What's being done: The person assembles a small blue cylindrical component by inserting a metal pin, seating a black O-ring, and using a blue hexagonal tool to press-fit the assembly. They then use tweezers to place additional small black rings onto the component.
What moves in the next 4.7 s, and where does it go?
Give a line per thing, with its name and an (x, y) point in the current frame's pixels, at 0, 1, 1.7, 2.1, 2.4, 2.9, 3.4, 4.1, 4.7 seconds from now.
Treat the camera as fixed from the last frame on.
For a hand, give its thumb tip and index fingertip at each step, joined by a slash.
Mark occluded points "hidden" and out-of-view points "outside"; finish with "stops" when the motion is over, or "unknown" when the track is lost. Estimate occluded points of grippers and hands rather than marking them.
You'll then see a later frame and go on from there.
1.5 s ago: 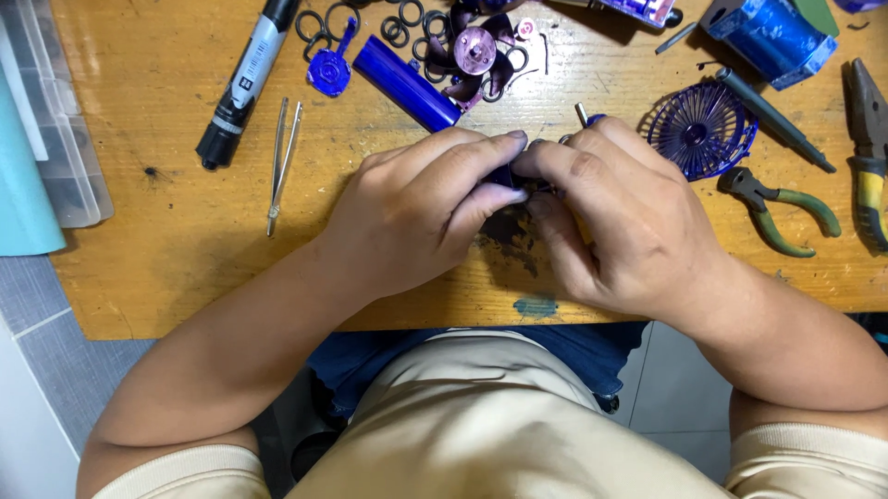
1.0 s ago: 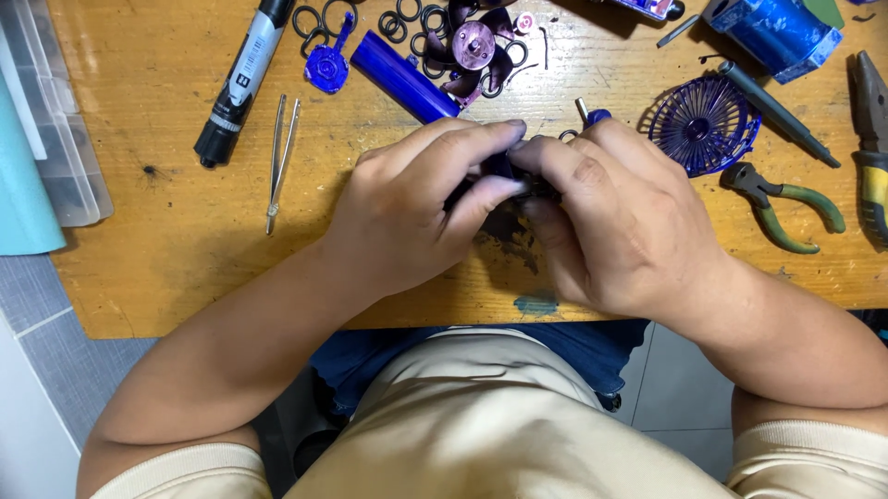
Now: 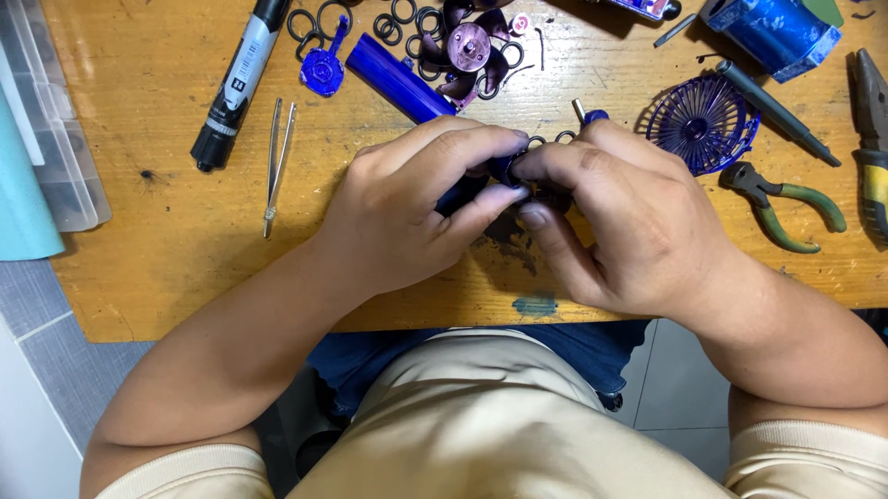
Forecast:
metal tweezers: (277, 166) (277, 166) (171, 217) (632, 195) (600, 208) (713, 151) (663, 31) (645, 221) (594, 98)
small blue cylindrical housing: (506, 169) (515, 186) (505, 165) (497, 149) (499, 150) (498, 142) (501, 156) (506, 156) (484, 168)
black marker pen: (241, 80) (241, 80) (158, 65) outside stops
small black curved magnet: hidden hidden hidden hidden hidden (567, 131) (590, 63) (583, 60) (583, 60)
left hand: (513, 185)/(516, 138) (513, 207)/(515, 172) (504, 213)/(498, 186) (505, 177)/(510, 126) (502, 176)/(510, 123) (503, 168)/(506, 119) (509, 177)/(511, 128) (509, 177)/(514, 123) (511, 185)/(467, 151)
right hand: (533, 207)/(529, 162) (513, 131)/(490, 123) (232, 182)/(233, 162) (597, 192)/(631, 172) (577, 213)/(604, 189) (648, 136)/(712, 131) (648, 39)/(683, 35) (603, 231)/(637, 204) (592, 114)/(595, 82)

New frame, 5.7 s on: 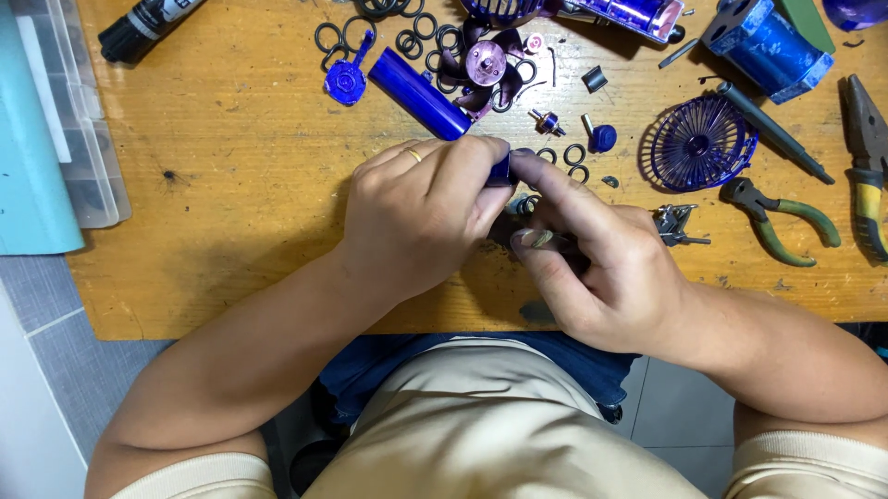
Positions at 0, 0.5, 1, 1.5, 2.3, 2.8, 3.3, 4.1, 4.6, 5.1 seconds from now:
metal tweezers: (537, 240) (529, 237) (540, 228) (555, 231) (619, 243) (698, 136) (724, 78) (675, 168) (657, 167) (728, 155)
small blue cylindrical housing: (501, 169) (512, 170) (507, 177) (511, 181) (522, 185) (520, 177) (518, 187) (512, 177) (517, 183) (519, 182)
left hand: (504, 166)/(496, 156) (516, 174)/(499, 157) (516, 175)/(498, 162) (504, 191)/(511, 162) (511, 185)/(533, 162) (545, 194)/(529, 160) (540, 197)/(538, 160) (531, 192)/(511, 163) (543, 192)/(516, 167) (546, 192)/(514, 164)
right hand: (530, 240)/(522, 159) (526, 244)/(518, 152) (526, 230)/(520, 164) (534, 223)/(528, 185) (565, 235)/(579, 207) (684, 134)/(650, 128) (711, 69)/(672, 88) (629, 157)/(625, 145) (609, 151)/(608, 146) (689, 145)/(659, 140)

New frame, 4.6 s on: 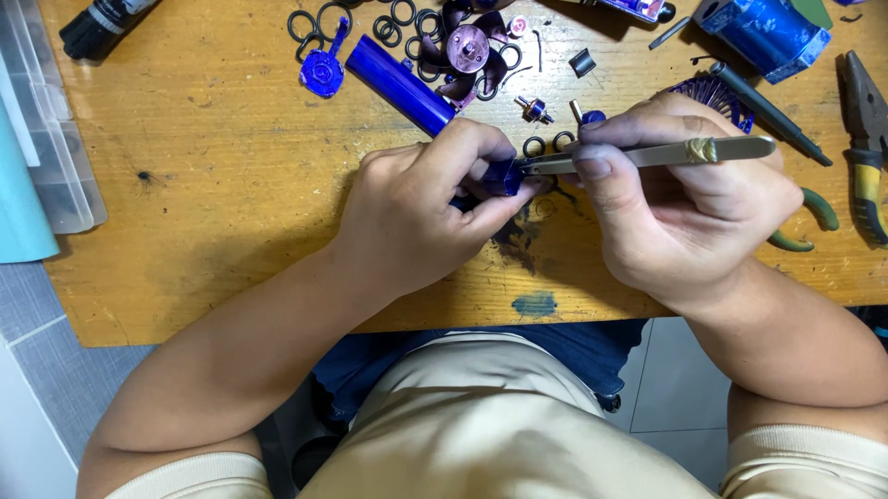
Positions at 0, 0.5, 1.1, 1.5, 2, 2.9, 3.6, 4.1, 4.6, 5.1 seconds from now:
metal tweezers: (645, 155) (717, 141) (582, 206) (573, 208) (573, 182) (675, 45) (699, 32) (644, 49) (631, 44) (692, 131)
small black curved magnet: (581, 62) (581, 62) (581, 62) (581, 62) (581, 62) (586, 68) (599, 61) (609, 57) (603, 50) (624, 104)
small black ring piece: hidden hidden hidden hidden hidden hidden hidden (551, 111) (547, 142) (555, 77)
left hand: (530, 184)/(501, 159) (533, 184)/(498, 156) (520, 186)/(502, 153) (515, 183)/(503, 152) (518, 200)/(499, 172) (510, 181)/(489, 152) (559, 64)/(564, 62) (542, 126)/(543, 114) (538, 143)/(569, 132) (572, 103)/(580, 46)
right hand: (595, 140)/(594, 135) (676, 132)/(646, 127) (552, 170)/(530, 158) (543, 175)/(525, 159) (534, 178)/(536, 174) (612, 57)/(631, 46) (658, 15)/(712, 67) (616, 63)/(634, 61) (610, 61)/(626, 60) (629, 119)/(639, 70)

